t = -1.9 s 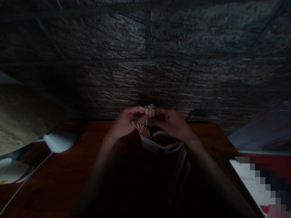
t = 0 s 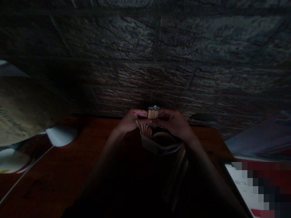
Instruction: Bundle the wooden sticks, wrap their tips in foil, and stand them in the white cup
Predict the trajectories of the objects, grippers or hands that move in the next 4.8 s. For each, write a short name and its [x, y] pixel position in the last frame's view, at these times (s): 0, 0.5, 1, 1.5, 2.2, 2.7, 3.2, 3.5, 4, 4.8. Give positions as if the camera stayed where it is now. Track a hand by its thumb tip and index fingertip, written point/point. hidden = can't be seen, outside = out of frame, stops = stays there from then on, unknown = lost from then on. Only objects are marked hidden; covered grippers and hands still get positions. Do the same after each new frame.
left hand: [154, 122]/[155, 118] [154, 122]/[156, 118] [153, 122]/[155, 117] [152, 122]/[154, 118] [152, 122]/[152, 123] [153, 125]/[154, 123] [149, 123]/[151, 117] [142, 120]/[142, 110] [128, 105]/[127, 100] [135, 129]/[139, 119]
right hand: [153, 120]/[152, 118] [152, 120]/[153, 118] [153, 122]/[152, 119] [153, 120]/[150, 119] [152, 119]/[149, 118] [152, 120]/[150, 117] [155, 122]/[153, 117] [158, 126]/[158, 119] [167, 131]/[165, 135] [192, 190]/[184, 187]

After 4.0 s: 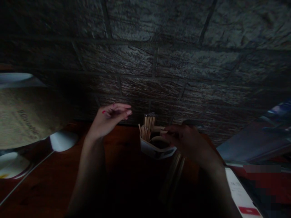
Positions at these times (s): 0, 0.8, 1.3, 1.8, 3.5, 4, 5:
bundle of foil-tipped wooden sticks: [173, 174] [173, 174] [173, 174] [173, 174] [173, 184] [174, 183] [177, 192]
left hand: [132, 112]/[131, 107] [137, 132]/[139, 124] [142, 135]/[144, 129] [142, 133]/[143, 128] [177, 184]/[174, 179] [184, 189]/[183, 184] [189, 202]/[191, 193]
right hand: [163, 134]/[162, 137] [186, 188]/[179, 188] [185, 186]/[180, 183] [184, 186]/[180, 183] [190, 183]/[182, 175] [176, 173]/[178, 180] [182, 184]/[176, 179]

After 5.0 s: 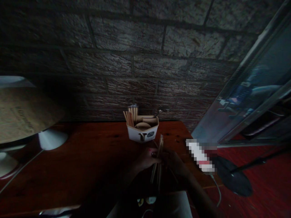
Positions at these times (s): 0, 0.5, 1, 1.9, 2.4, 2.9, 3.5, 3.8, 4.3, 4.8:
bundle of foil-tipped wooden sticks: [158, 161] [160, 162] [160, 164] [158, 149] [155, 143] stops
left hand: [164, 162]/[166, 158] [165, 162]/[166, 155] [163, 163]/[165, 156] [160, 153]/[162, 148] [158, 146]/[161, 145] [156, 143]/[157, 142] [156, 145]/[156, 144] [156, 147]/[158, 149] [156, 146]/[157, 147] [158, 149]/[160, 153]
right hand: [160, 154]/[157, 154] [169, 160]/[162, 160] unknown

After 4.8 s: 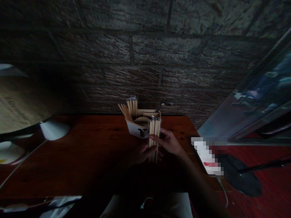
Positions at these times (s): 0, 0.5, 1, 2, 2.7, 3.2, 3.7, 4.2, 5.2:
left hand: [158, 147]/[160, 151] [156, 143]/[159, 142] [156, 146]/[158, 146] [156, 146]/[157, 145] [158, 151]/[155, 156] [159, 152]/[159, 153] [158, 150]/[161, 149] [157, 150]/[160, 149] [156, 151]/[156, 155]
right hand: [151, 138]/[149, 133] [154, 134]/[153, 131] [152, 143]/[149, 138] [152, 142]/[150, 139] [151, 150]/[151, 147] [150, 148]/[150, 146] [156, 146]/[155, 144] [156, 146]/[152, 143] [151, 146]/[150, 145]

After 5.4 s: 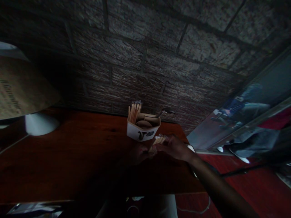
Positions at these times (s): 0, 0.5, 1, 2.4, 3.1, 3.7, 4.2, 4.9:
bundle of foil-tipped wooden sticks: [157, 143] [159, 138] [161, 103] hidden [147, 115] [147, 115] [146, 115] [143, 115]
left hand: [156, 154]/[155, 158] [155, 148]/[157, 146] [155, 152]/[155, 154] [157, 154]/[156, 157] [115, 106]/[115, 109] [133, 94]/[131, 88] [133, 105]/[134, 102] [135, 107]/[138, 106]
right hand: [154, 147]/[153, 148] [158, 140]/[155, 140] [158, 100]/[162, 103] unknown

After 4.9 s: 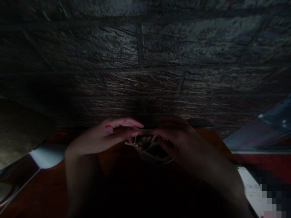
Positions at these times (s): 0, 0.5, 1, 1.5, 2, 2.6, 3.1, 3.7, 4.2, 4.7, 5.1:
bundle of foil-tipped wooden sticks: [142, 140] [143, 137] [152, 131] [148, 126] [149, 128] [149, 124] [146, 130] [154, 129] [151, 129] [148, 128] [147, 127]
bundle of foil-tipped wooden sticks: [156, 139] [156, 137] [157, 135] [158, 132] [158, 132] [158, 132] hidden hidden hidden hidden hidden
left hand: [138, 134]/[145, 127] [139, 134]/[144, 126] [150, 133]/[153, 126] [152, 127]/[152, 127] [152, 128]/[154, 126] [149, 130]/[154, 125] [144, 134]/[148, 127] [154, 131]/[156, 122] [151, 128]/[155, 127] [151, 128]/[153, 128] [149, 123]/[152, 124]
right hand: [159, 138]/[146, 135] [148, 136]/[144, 136] [158, 124]/[150, 118] [159, 122]/[149, 118] [161, 128]/[150, 124] [146, 142]/[135, 143] [149, 123]/[144, 126] [161, 123]/[154, 120] [158, 124]/[151, 121] [153, 123]/[150, 124] [154, 120]/[150, 120]

